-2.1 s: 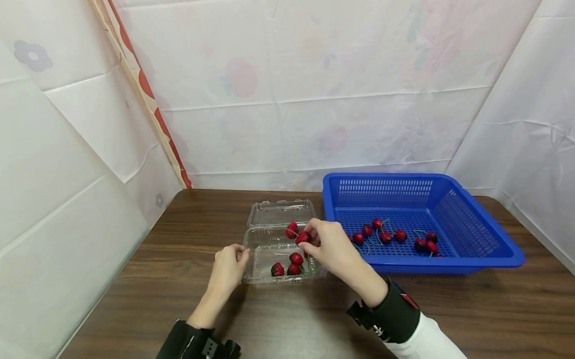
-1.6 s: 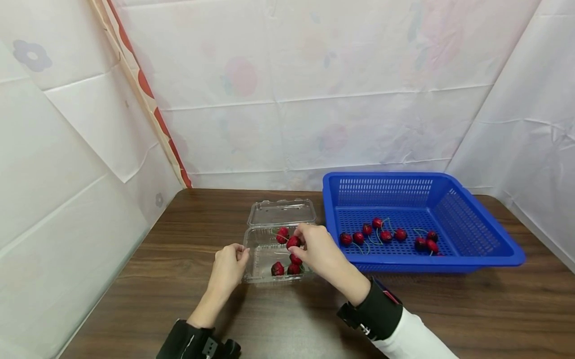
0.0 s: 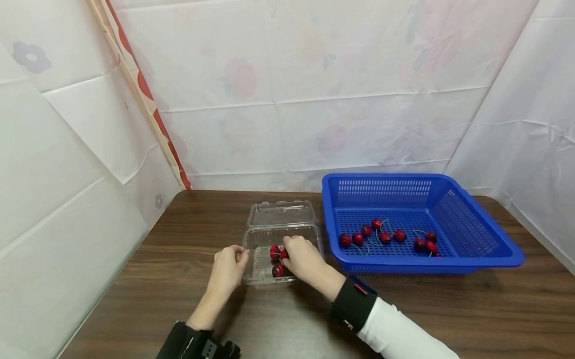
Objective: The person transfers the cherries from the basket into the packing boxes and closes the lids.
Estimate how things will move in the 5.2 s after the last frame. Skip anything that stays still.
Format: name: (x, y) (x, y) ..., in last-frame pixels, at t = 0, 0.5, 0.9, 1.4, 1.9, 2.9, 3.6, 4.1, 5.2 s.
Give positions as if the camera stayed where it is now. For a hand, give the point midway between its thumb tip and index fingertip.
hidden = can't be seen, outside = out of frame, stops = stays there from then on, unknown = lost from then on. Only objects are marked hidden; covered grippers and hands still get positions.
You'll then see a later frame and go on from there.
right hand: (277, 258) (277, 261) (278, 262) (275, 261) (274, 258) (303, 255) (328, 249) (349, 244) (374, 232)

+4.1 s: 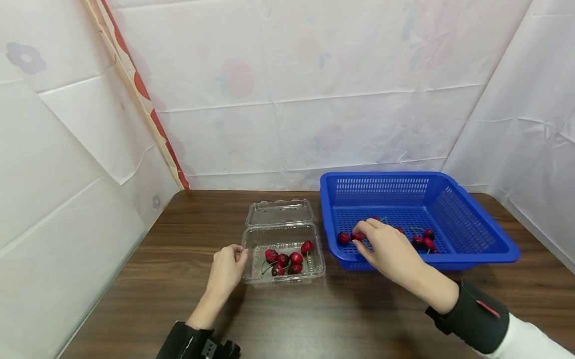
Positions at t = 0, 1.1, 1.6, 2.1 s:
right hand: (347, 242) (372, 230) (373, 226) (373, 222)

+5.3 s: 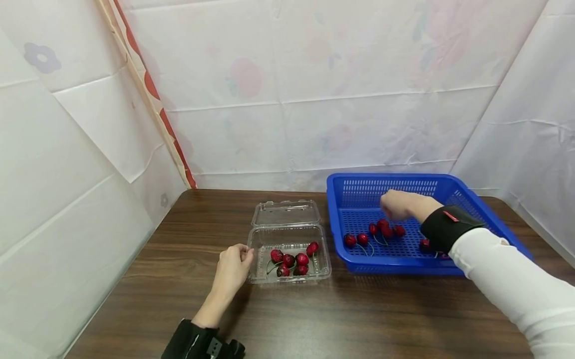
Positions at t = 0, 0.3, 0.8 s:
pair of red cherries: (393, 229) (391, 225) (390, 216)

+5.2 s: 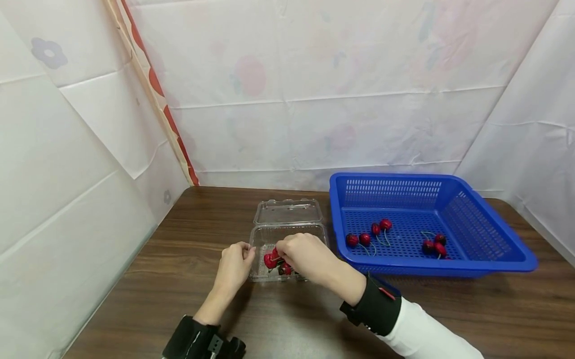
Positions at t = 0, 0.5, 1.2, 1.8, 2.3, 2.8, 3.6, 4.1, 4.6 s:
pair of red cherries: (273, 257) (271, 265) stops
right hand: (273, 257) (275, 263) (271, 271) (270, 271) (277, 272) (290, 274) (323, 268) (339, 254) (347, 239)

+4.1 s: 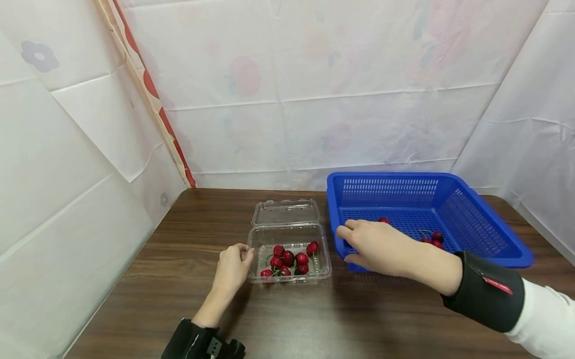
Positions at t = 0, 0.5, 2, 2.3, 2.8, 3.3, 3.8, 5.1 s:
right hand: (338, 254) (345, 238) (345, 240) (344, 242) (345, 245) (348, 247) (353, 247) (361, 237)

